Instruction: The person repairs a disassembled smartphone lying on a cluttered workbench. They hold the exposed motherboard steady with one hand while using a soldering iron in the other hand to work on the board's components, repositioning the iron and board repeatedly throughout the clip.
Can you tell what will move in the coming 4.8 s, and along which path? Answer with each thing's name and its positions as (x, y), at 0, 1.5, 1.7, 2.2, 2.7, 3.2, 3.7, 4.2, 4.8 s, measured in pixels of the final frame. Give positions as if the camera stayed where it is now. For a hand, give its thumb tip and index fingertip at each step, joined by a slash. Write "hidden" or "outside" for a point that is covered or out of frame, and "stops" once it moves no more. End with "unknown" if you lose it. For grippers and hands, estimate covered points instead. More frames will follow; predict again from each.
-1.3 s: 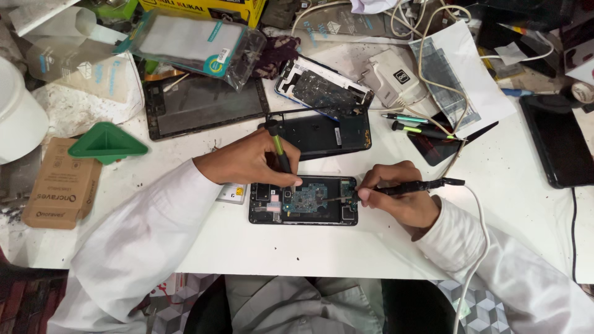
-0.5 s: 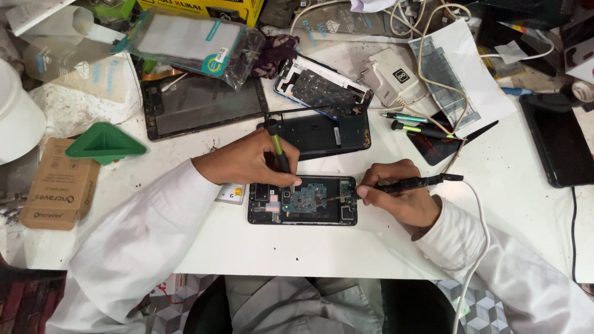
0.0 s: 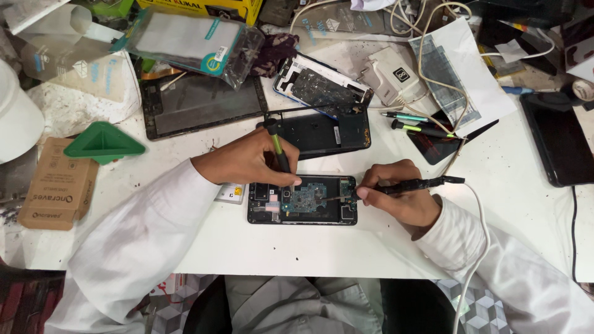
black soldering iron with white cord: (408, 186) (420, 192) (419, 191) (412, 195) (406, 197) stops
right hand: (362, 193)/(371, 198) (375, 194)/(374, 192) (376, 194)/(375, 192) (367, 196)/(369, 196) (362, 198)/(365, 196) stops

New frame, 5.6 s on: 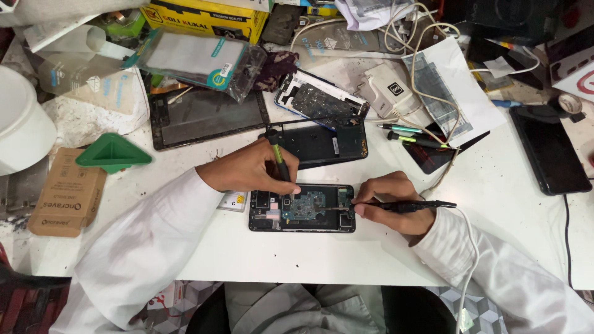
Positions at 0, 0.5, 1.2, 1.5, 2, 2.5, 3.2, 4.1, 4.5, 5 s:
black soldering iron with white cord: (405, 206) (403, 206) (403, 208) (402, 207) (403, 208) (404, 206) (403, 205) (395, 191) stops
right hand: (359, 209)/(366, 208) (360, 207)/(366, 207) (359, 210)/(366, 208) (358, 208)/(365, 207) (360, 209)/(367, 208) (360, 209)/(367, 208) (355, 217)/(358, 208) (353, 207)/(350, 198) stops

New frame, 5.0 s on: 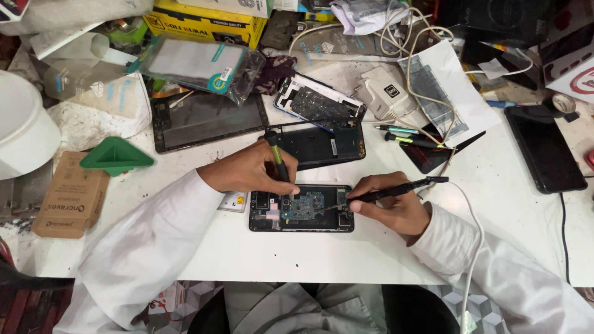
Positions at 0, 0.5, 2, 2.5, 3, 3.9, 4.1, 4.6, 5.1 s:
black soldering iron with white cord: (395, 191) (400, 192) (403, 195) (403, 199) (401, 200) (395, 210) (396, 210) (396, 214) (390, 215)
right hand: (354, 206)/(352, 200) (358, 204)/(355, 199) (360, 205)/(358, 203) (359, 211)/(358, 204) (356, 210)/(352, 203) (352, 218)/(348, 209) (353, 218)/(351, 211) (351, 219)/(350, 212) (346, 217)/(343, 208)

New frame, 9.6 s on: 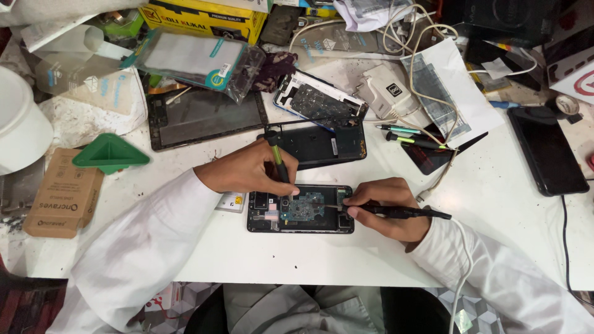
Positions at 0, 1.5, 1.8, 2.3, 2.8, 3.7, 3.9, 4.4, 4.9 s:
black soldering iron with white cord: (397, 212) (401, 211) (406, 211) (404, 211) (404, 211) (408, 208) (408, 208) stops
right hand: (351, 210)/(352, 207) (359, 210)/(362, 210) (360, 212)/(365, 211) (360, 212)/(364, 212) (360, 215)/(366, 214) (363, 210)/(371, 212) (364, 210)/(372, 210) (365, 211)/(370, 210) (369, 209)/(374, 208)

